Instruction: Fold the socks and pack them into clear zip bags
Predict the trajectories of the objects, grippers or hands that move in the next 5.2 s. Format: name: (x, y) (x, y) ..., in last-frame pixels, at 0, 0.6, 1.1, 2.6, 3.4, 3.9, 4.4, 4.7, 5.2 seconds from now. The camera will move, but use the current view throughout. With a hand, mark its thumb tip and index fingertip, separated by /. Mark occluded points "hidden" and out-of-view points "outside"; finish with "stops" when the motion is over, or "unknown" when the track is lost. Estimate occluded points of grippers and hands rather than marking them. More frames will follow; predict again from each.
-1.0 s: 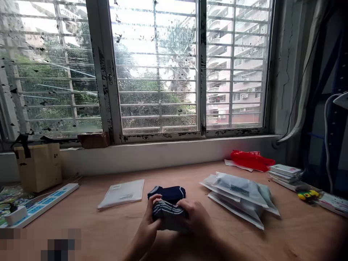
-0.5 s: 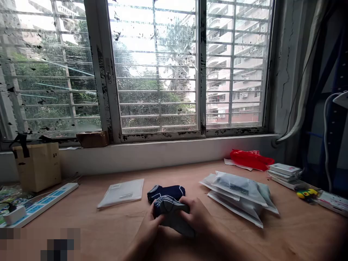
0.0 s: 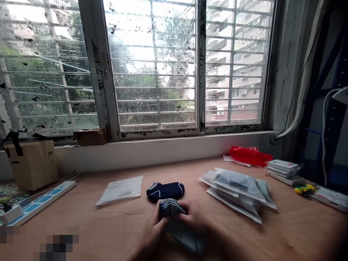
stack of grey socks with blue cuffs: (179, 225) (178, 226) (179, 222) (177, 227) (177, 230) (177, 232) (176, 225) (178, 225) (178, 233)
left hand: (167, 213)/(169, 201) (171, 218)/(174, 211) (167, 216)/(167, 207) (167, 218)/(172, 205) (166, 226)/(172, 212) (168, 222)/(172, 221) (161, 201)/(165, 203) (173, 218)/(169, 204) (166, 218)/(167, 209)
right hand: (175, 217)/(174, 218) (172, 221)/(171, 212) (173, 215)/(172, 209) (177, 224)/(170, 217) (179, 226)/(172, 221) (178, 227)/(172, 223) (175, 217)/(172, 216) (176, 215)/(173, 214) (173, 228)/(169, 223)

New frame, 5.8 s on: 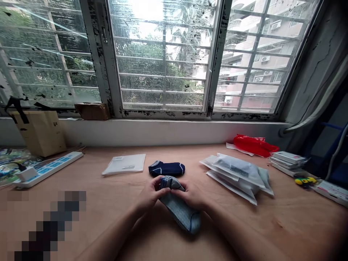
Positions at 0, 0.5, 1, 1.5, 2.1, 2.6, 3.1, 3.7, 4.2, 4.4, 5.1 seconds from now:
stack of grey socks with blue cuffs: (178, 205) (179, 205) (180, 206) (178, 206) (177, 206) (178, 205) (182, 195) (191, 159) (197, 151) (199, 148) (196, 138)
frosted clear zip bag: (125, 164) (125, 164) (126, 163) (132, 151) (171, 171) (169, 178) (167, 176) (173, 182) (184, 182) (200, 178) (204, 180)
left hand: (171, 189)/(171, 182) (150, 171)/(152, 175) (132, 176)/(131, 171) (126, 166)/(129, 153) (155, 182)/(165, 176) (155, 180)/(158, 179) (157, 185)/(158, 190) (159, 188)/(160, 193) (164, 187)/(165, 196) (180, 182)/(173, 193) (187, 190)/(186, 194)
right hand: (171, 192)/(168, 191) (172, 189)/(172, 194) (172, 191)/(175, 196) (173, 193)/(170, 192) (171, 198)/(170, 193) (174, 195)/(167, 188) (180, 186)/(176, 185) (187, 146)/(186, 152) (193, 139)/(190, 143) (197, 136)/(193, 139) (201, 124)/(196, 128)

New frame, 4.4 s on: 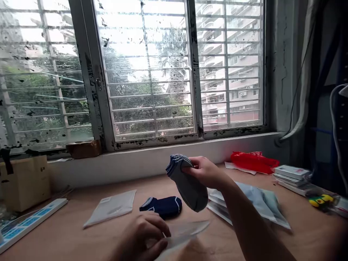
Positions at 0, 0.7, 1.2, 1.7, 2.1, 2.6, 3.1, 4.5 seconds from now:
stack of grey socks with blue cuffs: (188, 183) (181, 173) (166, 191) (169, 202) (175, 207) (168, 213) (156, 214) (154, 234)
frosted clear zip bag: (182, 236) (189, 239) (178, 234) (162, 230) (159, 222) (155, 222) (151, 221) (151, 228)
left hand: (168, 237)/(161, 254) (178, 246)/(180, 251) (169, 221)/(165, 237) (160, 214)/(159, 225) (154, 194)/(155, 188) (152, 187)/(150, 187) (151, 189)/(151, 192) (158, 199)/(158, 199)
right hand: (183, 169)/(181, 173) (184, 158)/(181, 161) (169, 177)/(168, 178) (169, 188)/(163, 186) (179, 198)/(167, 191) (168, 208)/(168, 199) (161, 209)/(162, 207) (145, 217)/(149, 222)

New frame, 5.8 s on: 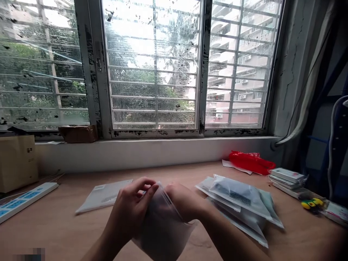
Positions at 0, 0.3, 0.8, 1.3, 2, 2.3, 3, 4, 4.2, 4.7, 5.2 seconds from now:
stack of grey socks with blue cuffs: (158, 228) (158, 224) (159, 221) (136, 198) (159, 201) (157, 199) (159, 198) (192, 181) stops
stack of navy socks: hidden hidden hidden (152, 203) (152, 203) (152, 203) (152, 203) (152, 203) (152, 203) (160, 200) (160, 203)
frosted clear zip bag: (161, 223) (161, 220) (163, 217) (140, 194) (160, 200) (157, 196) (160, 195) (192, 181) stops
left hand: (158, 185)/(157, 190) (157, 183)/(156, 187) (160, 188)/(162, 193) (125, 166)/(123, 170) (158, 207)/(159, 189) (151, 199)/(152, 198) (136, 187)/(137, 185) (138, 185)/(136, 179) (146, 187)/(146, 178) (154, 210)/(155, 195) (154, 212)/(157, 198)
right hand: (158, 209)/(166, 213) (162, 199)/(163, 201) (157, 189)/(160, 191) (173, 191)/(172, 194) (165, 207)/(168, 205) (165, 211)/(167, 201) (171, 204)/(174, 202) (171, 209)/(170, 191) (162, 220)/(163, 197) (166, 216)/(165, 198) (167, 215)/(166, 199)

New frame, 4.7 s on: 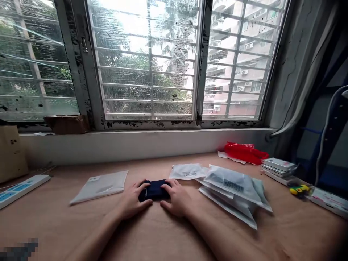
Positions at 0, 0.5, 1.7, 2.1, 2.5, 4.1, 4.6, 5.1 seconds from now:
stack of navy socks: (155, 191) (155, 193) (155, 190) (159, 199) (161, 205) (163, 202) (165, 206) (167, 209)
left hand: (150, 200)/(150, 185) (150, 202)/(152, 188) (147, 186)/(148, 183) (150, 190)/(148, 186) (151, 186)/(151, 184) (155, 181)/(154, 181) unknown
right hand: (161, 205)/(161, 188) (162, 204)/(161, 189) (168, 182)/(167, 184) (167, 184)/(167, 186) (163, 201)/(163, 200) (160, 188)/(156, 191) (162, 193)/(158, 195) (161, 197)/(160, 197)

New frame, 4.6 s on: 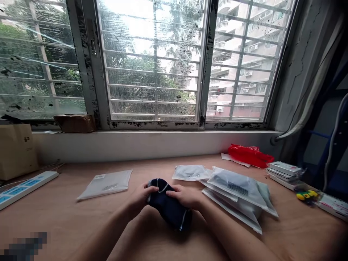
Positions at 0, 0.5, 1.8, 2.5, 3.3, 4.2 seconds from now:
stack of navy socks: (169, 205) (171, 208) (142, 234) (148, 221) (173, 184) (171, 158)
frosted clear zip bag: (107, 184) (107, 184) (142, 196) (144, 199) (145, 201) (164, 215)
right hand: (166, 193)/(161, 195) (165, 197)/(164, 197) (149, 231)/(141, 222) (151, 217)/(153, 219) (169, 171)/(170, 176) (176, 147)/(173, 148)

